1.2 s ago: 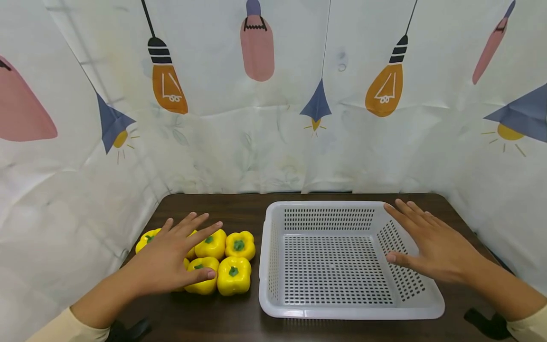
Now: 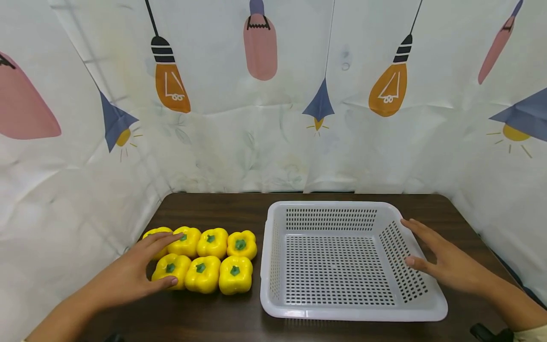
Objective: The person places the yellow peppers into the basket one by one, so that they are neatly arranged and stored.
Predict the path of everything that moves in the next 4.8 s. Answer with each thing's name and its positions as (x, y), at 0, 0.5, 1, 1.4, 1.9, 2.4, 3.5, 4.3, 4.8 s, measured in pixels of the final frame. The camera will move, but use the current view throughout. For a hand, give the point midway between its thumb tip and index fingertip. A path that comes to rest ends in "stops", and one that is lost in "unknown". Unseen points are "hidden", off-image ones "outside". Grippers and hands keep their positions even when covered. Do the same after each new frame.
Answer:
yellow bell pepper: (173, 271) (173, 271) (173, 271) (173, 271) (173, 271) (172, 272) (164, 260) (181, 244) (196, 235)
left hand: (170, 261) (161, 271) (159, 273) (157, 274) (156, 277) (154, 278) (142, 261) (161, 243) (177, 232)

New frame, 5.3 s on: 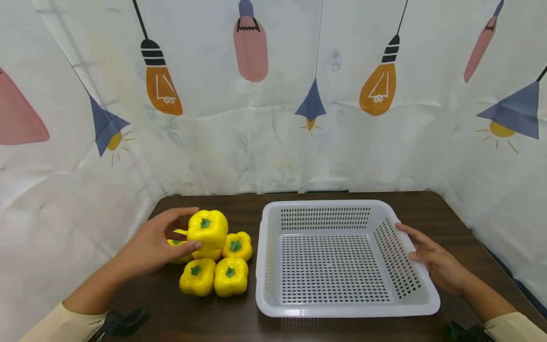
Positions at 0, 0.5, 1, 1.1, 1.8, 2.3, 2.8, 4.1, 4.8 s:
yellow bell pepper: (208, 231) (222, 226) (238, 224) (241, 224) (259, 220) (272, 219) (282, 220) (305, 214) (318, 216)
left hand: (189, 229) (203, 226) (220, 223) (224, 223) (244, 220) (256, 219) (267, 219) (293, 213) (306, 216)

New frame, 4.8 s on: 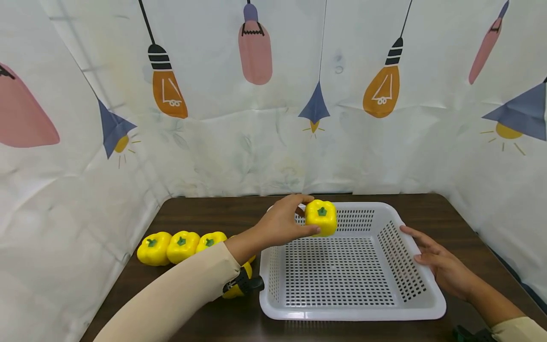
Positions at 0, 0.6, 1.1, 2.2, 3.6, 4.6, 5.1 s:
yellow bell pepper: (321, 218) (333, 220) (339, 221) (352, 226) (365, 233) (370, 232) (372, 233)
left hand: (310, 217) (323, 219) (330, 220) (344, 226) (357, 234) stops

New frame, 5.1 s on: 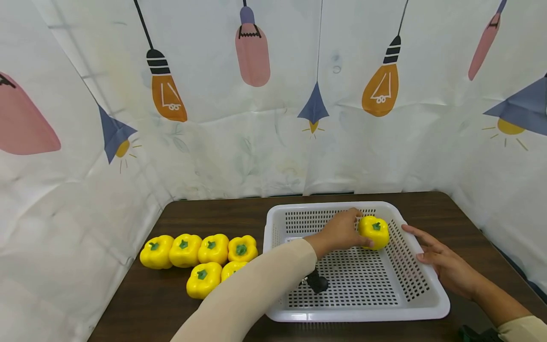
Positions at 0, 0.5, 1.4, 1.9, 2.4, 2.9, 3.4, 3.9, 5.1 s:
left hand: (362, 231) (357, 224) (311, 210) (276, 223) (249, 229) (227, 240) (207, 255) (190, 270) (187, 283)

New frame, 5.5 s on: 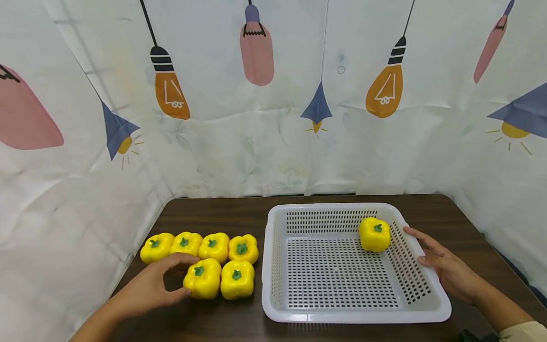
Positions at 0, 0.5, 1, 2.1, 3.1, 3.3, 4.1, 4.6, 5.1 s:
yellow bell pepper: (203, 278) (200, 257) (214, 243) (257, 236) (291, 237) (299, 236) (324, 229) (342, 234) (356, 238)
left hand: (184, 280) (181, 258) (193, 242) (239, 237) (275, 237) (283, 237) (308, 228) (328, 234) (342, 237)

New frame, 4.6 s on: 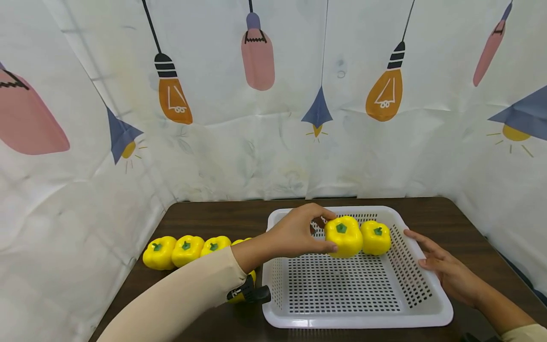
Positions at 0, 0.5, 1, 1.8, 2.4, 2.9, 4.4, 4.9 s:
yellow bell pepper: (344, 237) (357, 241) (370, 248) (379, 256) (383, 257) (384, 263) stops
left hand: (329, 236) (344, 240) (357, 247) (368, 255) (372, 256) stops

